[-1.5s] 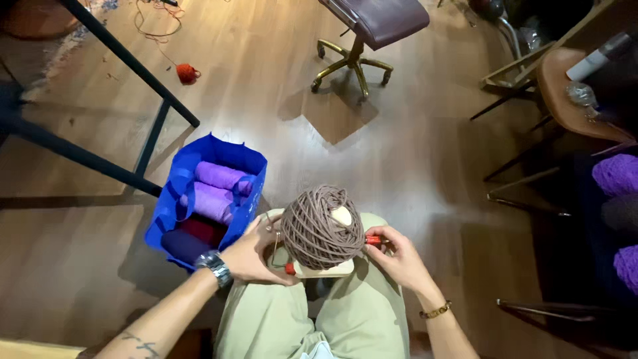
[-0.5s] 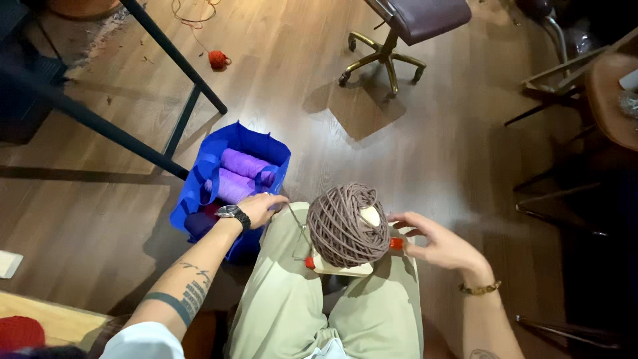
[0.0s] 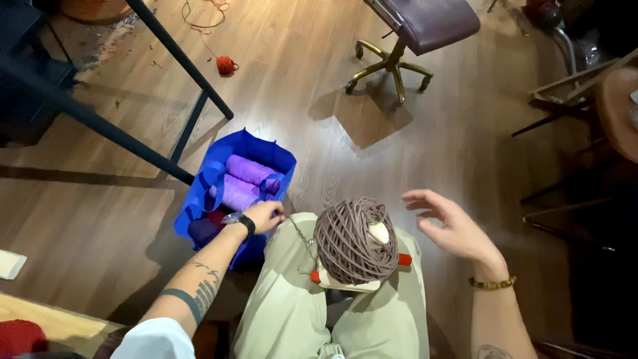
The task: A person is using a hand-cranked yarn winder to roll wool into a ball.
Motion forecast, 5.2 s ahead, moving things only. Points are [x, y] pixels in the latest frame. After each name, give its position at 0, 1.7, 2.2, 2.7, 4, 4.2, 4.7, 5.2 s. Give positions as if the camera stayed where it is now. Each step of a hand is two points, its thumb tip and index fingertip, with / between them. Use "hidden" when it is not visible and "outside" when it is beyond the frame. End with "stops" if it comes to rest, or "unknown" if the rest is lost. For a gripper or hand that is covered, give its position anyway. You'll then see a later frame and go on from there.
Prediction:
loose brown yarn strand: [293, 224] [160, 110] [171, 173] [285, 159] [247, 147] [245, 150] [222, 153] [298, 137]
left hand: [282, 218]/[282, 215] outside unknown
right hand: [422, 224]/[403, 196] [349, 137]/[344, 146] [346, 127]/[339, 130] [304, 146]/[295, 159] [295, 147]/[292, 166] [370, 136]/[364, 148] [263, 172]/[260, 149] [411, 128]/[406, 134]

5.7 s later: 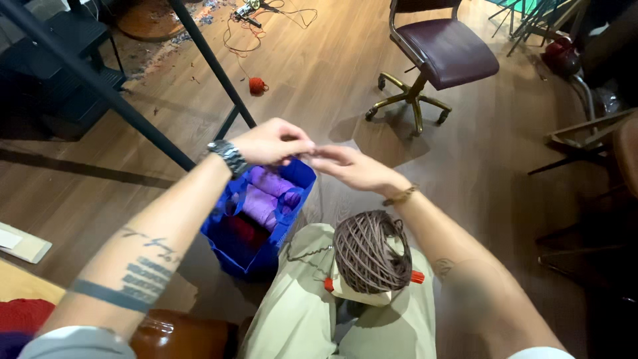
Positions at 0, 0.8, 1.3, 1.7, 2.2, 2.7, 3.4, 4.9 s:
loose brown yarn strand: [312, 153] [295, 157] [335, 154] [308, 158] [339, 162] [329, 171] [297, 164] [311, 256]
left hand: [309, 148]/[309, 155] [288, 150]/[289, 159] [226, 146]/[228, 158] [303, 148]/[303, 157] [235, 147]/[239, 155] [324, 158]/[324, 165] [292, 158]/[294, 164] [329, 296]/[322, 285]
right hand: [317, 162]/[313, 155] [361, 146]/[362, 139] [478, 162]/[469, 170] [347, 156]/[346, 151] [465, 175]/[462, 185] [327, 164]/[319, 168] [396, 179]/[396, 165] [389, 310]/[379, 250]

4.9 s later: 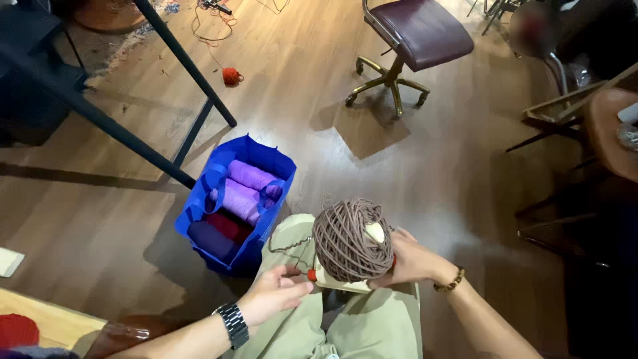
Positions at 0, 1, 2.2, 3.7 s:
yarn winder with brown yarn ball: [351, 249] [358, 235] [337, 230] [347, 245]
left hand: [309, 284]/[303, 273] [300, 217]/[335, 234] [278, 222]/[321, 228] [289, 234]/[329, 241]
right hand: [370, 292]/[359, 234] [383, 271]/[367, 263] [385, 270]/[388, 274] [400, 249]/[404, 250]

